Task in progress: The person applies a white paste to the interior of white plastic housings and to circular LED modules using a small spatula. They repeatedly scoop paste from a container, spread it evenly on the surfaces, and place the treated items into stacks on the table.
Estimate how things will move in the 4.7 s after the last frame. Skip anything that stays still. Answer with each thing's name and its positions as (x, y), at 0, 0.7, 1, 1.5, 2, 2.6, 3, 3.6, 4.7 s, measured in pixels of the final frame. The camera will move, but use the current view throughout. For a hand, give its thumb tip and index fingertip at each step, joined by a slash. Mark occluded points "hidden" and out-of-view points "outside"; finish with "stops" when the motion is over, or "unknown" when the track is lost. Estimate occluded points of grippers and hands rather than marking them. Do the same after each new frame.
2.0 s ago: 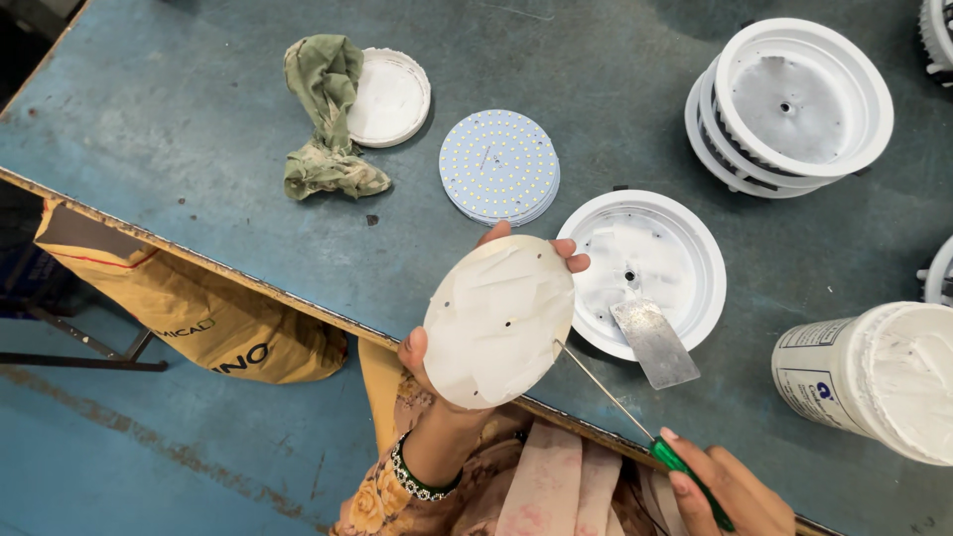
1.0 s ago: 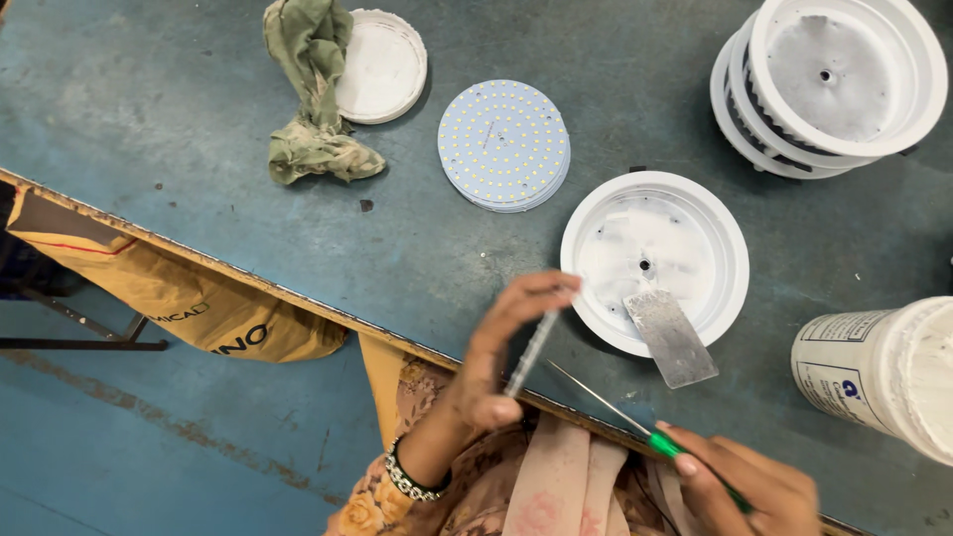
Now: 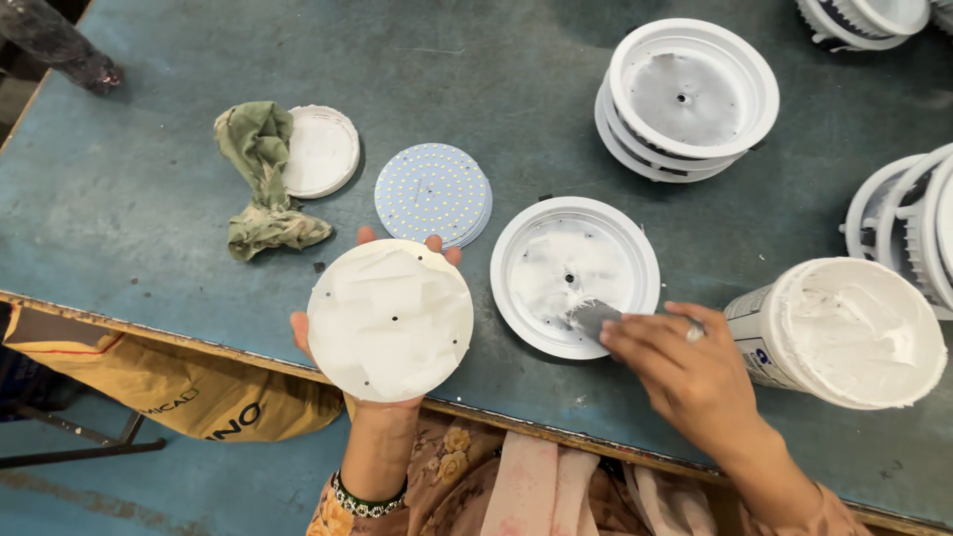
round LED module: (390, 319) (387, 316) (529, 273) (595, 277) (591, 264) (541, 16) outside outside outside
flat metal spatula: (602, 322) (603, 307) (746, 322) (733, 421) (686, 389) (613, 325) (619, 330) (628, 336) (804, 286)
white plastic housing: (575, 277) (575, 277) (575, 277) (575, 277) (575, 277) (534, 23) outside outside outside
white plastic housing: (692, 91) (692, 91) (692, 91) (692, 91) (692, 91) (692, 91) (692, 91) (692, 91) (547, 294)
left hand: (291, 315)/(369, 231) (285, 314)/(367, 225) (537, 331)/(564, 209) (615, 329)/(644, 250) (597, 379)/(593, 304) (515, 96)/(535, 82) outside (684, 60)/(711, 12) (519, 383)/(519, 344)
right hand: (624, 351)/(605, 329) (640, 321)/(605, 303) (743, 335)/(746, 318) (784, 432)/(765, 416) (729, 372)/(710, 369) (653, 322)/(633, 316) unknown

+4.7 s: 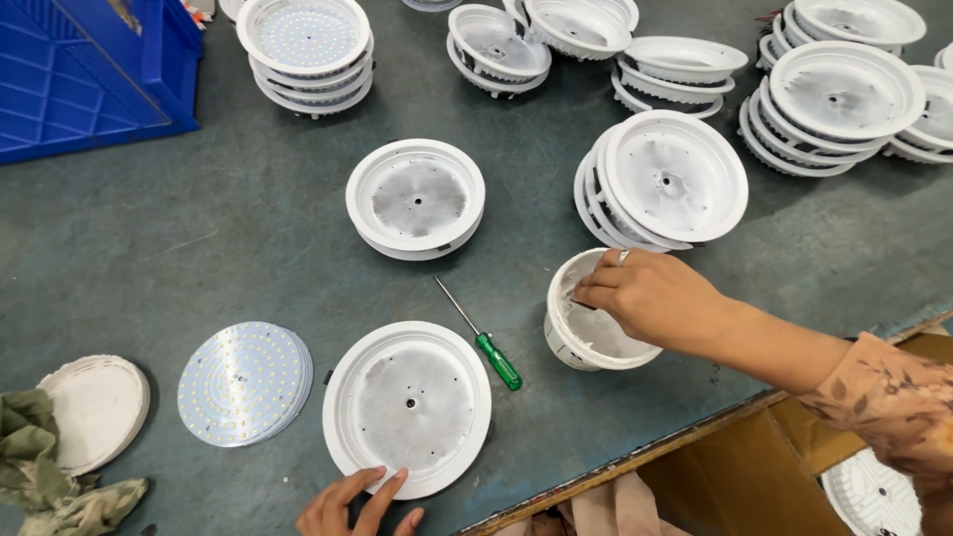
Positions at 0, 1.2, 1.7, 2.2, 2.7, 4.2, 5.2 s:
flat metal spatula: (581, 302) (632, 321) (696, 299) (726, 326) (386, 389) (357, 409) (352, 428)
white plastic housing: (408, 408) (401, 404) (396, 405) (419, 396) (432, 384) (426, 404) (420, 407)
left hand: (420, 511)/(401, 474) (400, 511)/(382, 476) (397, 519)/(384, 473) (371, 492)/(344, 451) (357, 407)/(335, 373) (339, 413)/(326, 385) (332, 417)/(321, 389)
right hand: (616, 307)/(575, 297) (639, 327)/(623, 320) (701, 288)/(682, 279) (736, 315)/(716, 300) (420, 391)/(387, 389) (387, 391)/(361, 401) (380, 406)/(354, 423)

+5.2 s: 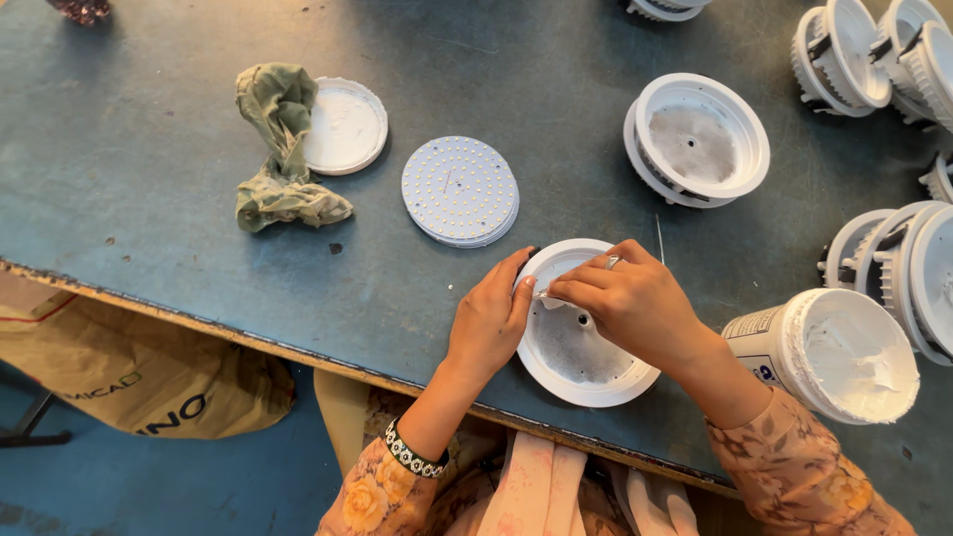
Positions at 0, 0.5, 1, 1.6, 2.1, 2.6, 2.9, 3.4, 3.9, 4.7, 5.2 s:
flat metal spatula: (548, 296) (579, 362) (613, 294) (601, 291) (618, 313) (600, 287) (624, 307) (651, 299) (619, 308) (626, 326) (622, 348)
white plastic housing: (587, 322) (591, 322) (594, 322) (596, 323) (594, 323) (595, 323) (596, 326) (581, 325) (601, 338) (590, 337) (586, 337)
left hand: (530, 276)/(527, 249) (530, 278)/(527, 251) (534, 278)/(532, 250) (534, 278)/(532, 252) (535, 279)/(533, 253) (534, 280)/(532, 254) (536, 283)/(533, 256) (512, 337)/(483, 284) (568, 286)/(563, 269) (547, 293)/(549, 274) (541, 290)/(544, 273)
right hand: (582, 295)/(556, 293) (610, 384)/(585, 367) (644, 314)/(619, 299) (633, 298)/(607, 290) (662, 325)/(634, 307) (631, 301)/(604, 291) (658, 328)/(630, 317) (683, 325)/(665, 301) (653, 329)/(627, 314) (667, 350)/(640, 325) (654, 376)/(621, 354)

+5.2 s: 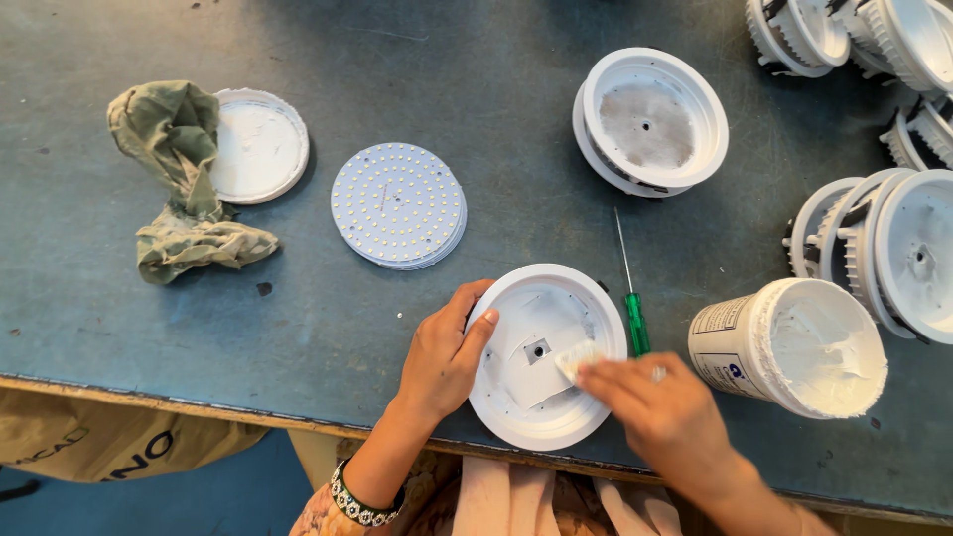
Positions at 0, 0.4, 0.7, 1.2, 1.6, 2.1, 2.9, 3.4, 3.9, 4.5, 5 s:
flat metal spatula: (581, 363) (561, 312) (584, 361) (567, 321) (577, 343) (570, 363) (526, 384) (583, 299) (560, 318) (556, 326) (560, 317)
white plastic housing: (543, 356) (545, 354) (546, 354) (544, 351) (540, 331) (541, 333) (532, 340) (523, 301) (527, 320) (530, 336) (532, 337)
left hand: (491, 311)/(495, 288) (493, 309)/(495, 285) (491, 310)/(496, 287) (489, 307)/(492, 286) (478, 297)/(478, 275) (477, 299)/(477, 278) (467, 300)/(470, 280) (475, 322)/(449, 289) (459, 319)/(449, 289) (462, 323)/(452, 292) (461, 326)/(454, 297)
right hand: (616, 390)/(580, 371) (598, 335)/(571, 318) (615, 396)/(577, 373) (601, 342)/(570, 324) (613, 360)/(589, 342) (592, 391)/(569, 368) (551, 416)/(523, 391) (605, 313)/(591, 291) (570, 356)/(550, 326) (594, 345)/(564, 327) (593, 337)/(572, 316)

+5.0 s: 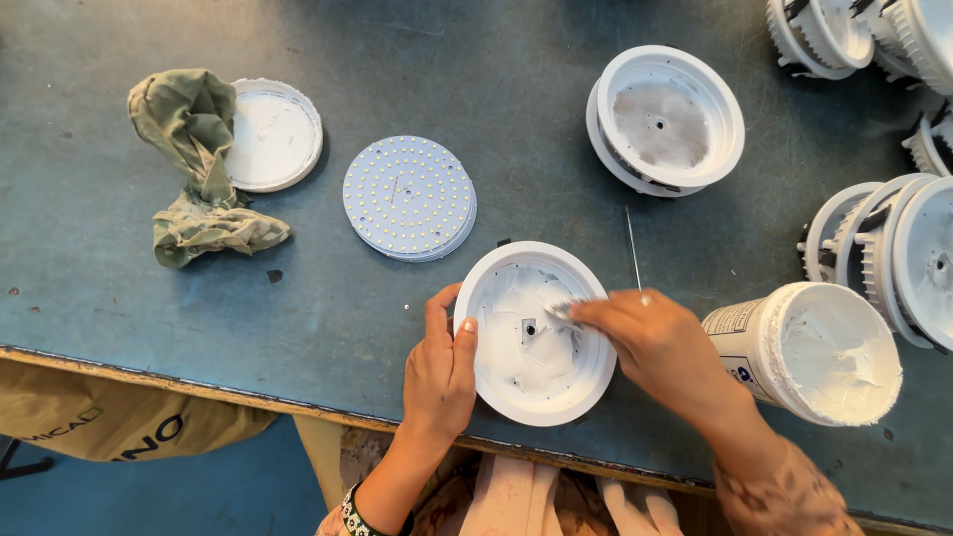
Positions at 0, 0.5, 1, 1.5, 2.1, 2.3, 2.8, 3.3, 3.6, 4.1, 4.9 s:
flat metal spatula: (563, 313) (555, 304) (624, 337) outside (931, 311) (932, 309) (928, 305) (924, 301) outside (945, 326) (914, 331)
round LED module: (408, 195) (408, 195) (408, 195) (411, 198) (363, 253) (296, 306) (301, 313) (330, 326) (480, 372) (455, 374) (667, 418)
left hand: (464, 321)/(458, 292) (464, 321)/(457, 294) (465, 299)/(441, 264) (462, 246)/(428, 147) (414, 317)/(338, 186) (263, 237)/(294, 237) (262, 251)/(292, 251) (335, 254)/(374, 256) (480, 287)/(524, 302) (471, 292)/(514, 304) (630, 379)/(654, 325)
right hand: (597, 333)/(575, 311) (588, 319)/(566, 301) (659, 361)/(646, 336) outside (948, 318)/(945, 305) (945, 318)/(939, 312) (917, 313)/(924, 320) outside/(945, 289) outside (865, 311)/(865, 310) outside

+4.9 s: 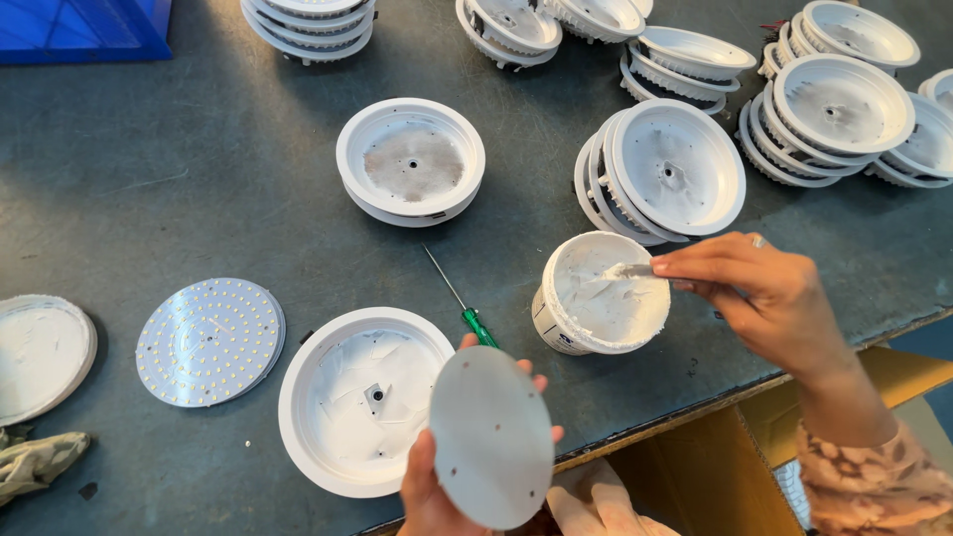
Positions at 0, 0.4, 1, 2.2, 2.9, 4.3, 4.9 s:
flat metal spatula: (637, 271) (551, 391) (471, 471) (439, 408) (428, 451) (435, 442) (422, 489)
round LED module: (491, 436) (484, 411) (414, 437) (353, 458) (349, 454) (338, 431) (326, 424)
left hand: (423, 429)/(467, 349) (397, 397)/(460, 330) (349, 482)/(365, 343) outside/(337, 345) outside/(327, 347) (267, 482)/(298, 341) (256, 474)/(268, 357)
right hand: (690, 283)/(661, 263) (608, 399)/(588, 380) (504, 503)/(488, 485) (464, 416)/(448, 396) (453, 456)/(434, 439) (456, 439)/(435, 428) (452, 501)/(440, 487)

